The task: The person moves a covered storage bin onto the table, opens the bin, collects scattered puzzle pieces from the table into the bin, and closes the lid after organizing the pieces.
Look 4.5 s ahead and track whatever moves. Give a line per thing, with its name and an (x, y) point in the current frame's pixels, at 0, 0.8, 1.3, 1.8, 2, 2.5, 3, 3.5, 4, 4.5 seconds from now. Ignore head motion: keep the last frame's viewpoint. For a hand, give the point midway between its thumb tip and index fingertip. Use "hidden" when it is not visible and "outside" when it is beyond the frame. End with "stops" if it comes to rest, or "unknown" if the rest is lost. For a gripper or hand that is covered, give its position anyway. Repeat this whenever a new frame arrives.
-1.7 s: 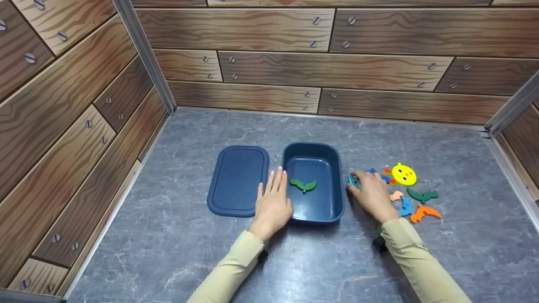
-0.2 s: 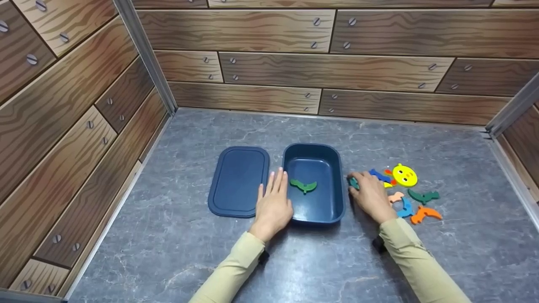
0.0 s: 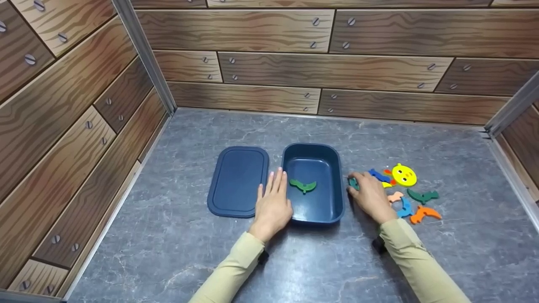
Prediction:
turquoise puzzle piece: (354, 182) (358, 181) (361, 176) (350, 169) (344, 167) (330, 167) (317, 170) (309, 173) (304, 176) (304, 176)
right hand: (354, 185) (359, 183) (361, 179) (350, 172) (345, 171) (331, 171) (320, 175) (314, 179) (309, 182) (310, 182)

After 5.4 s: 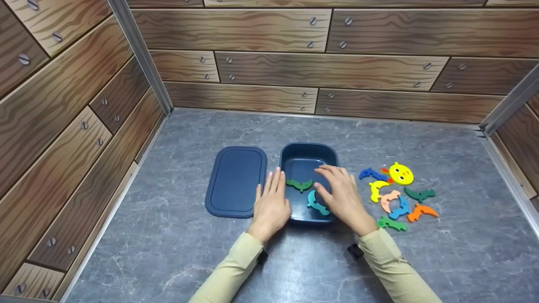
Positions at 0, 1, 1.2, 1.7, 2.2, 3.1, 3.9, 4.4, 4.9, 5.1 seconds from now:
dark blue puzzle piece: (372, 173) (372, 173) (372, 173) (372, 173) (372, 172) (367, 174) (364, 177) (363, 173) (350, 164) (342, 163)
right hand: (321, 180) (351, 175) (358, 173) (369, 172) (372, 174) (368, 178) (367, 180) (365, 177) (351, 169) (343, 168)

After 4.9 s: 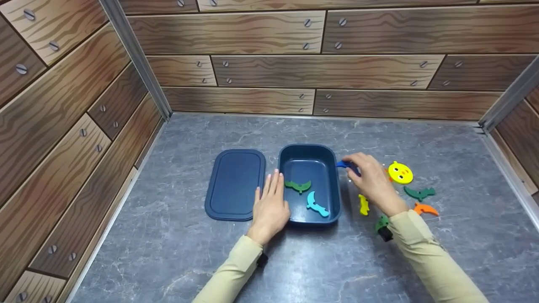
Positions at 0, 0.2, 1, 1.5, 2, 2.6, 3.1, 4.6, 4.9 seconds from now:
dark blue puzzle piece: (347, 165) (339, 164) (317, 169) (307, 172) (305, 175) (310, 190) stops
right hand: (349, 169) (342, 168) (321, 172) (311, 175) (310, 178) (316, 177) (332, 176) (377, 192) (372, 198)

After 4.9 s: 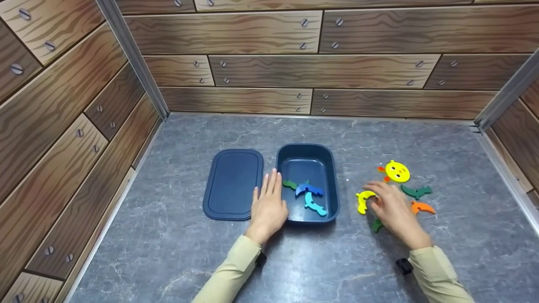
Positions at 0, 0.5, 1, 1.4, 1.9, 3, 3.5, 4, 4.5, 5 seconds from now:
yellow curved puzzle piece: (362, 199) (361, 203) (361, 203) (360, 203) (362, 200) (362, 179) (354, 175) (340, 170) (322, 169) (312, 172)
right hand: (370, 197) (364, 205) (365, 204) (365, 207) (367, 204) (365, 183) (359, 179) (345, 174) (328, 173) (318, 174)

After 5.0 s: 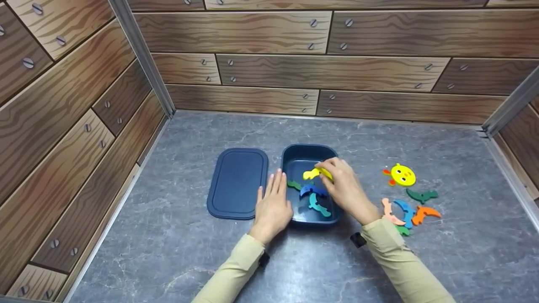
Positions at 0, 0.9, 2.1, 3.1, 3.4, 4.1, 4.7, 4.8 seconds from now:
yellow curved puzzle piece: (318, 173) (292, 189) stops
light green puzzle piece: (403, 231) (403, 231) (403, 231) (403, 231) (403, 231) (388, 227) (387, 224) (387, 222)
right hand: (323, 176) (319, 175) (350, 180) (379, 196) (381, 208) (381, 227) stops

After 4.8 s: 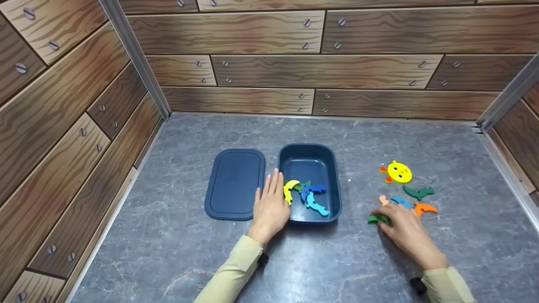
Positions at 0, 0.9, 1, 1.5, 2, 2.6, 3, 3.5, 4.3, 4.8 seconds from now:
light green puzzle piece: (380, 219) (375, 206) (375, 204) (367, 195) (359, 185) (347, 175) (338, 171) (327, 169) (307, 175) (299, 187)
right hand: (378, 222) (375, 209) (374, 207) (368, 197) (360, 189) (349, 178) (341, 175) (329, 173) (313, 178) (311, 178)

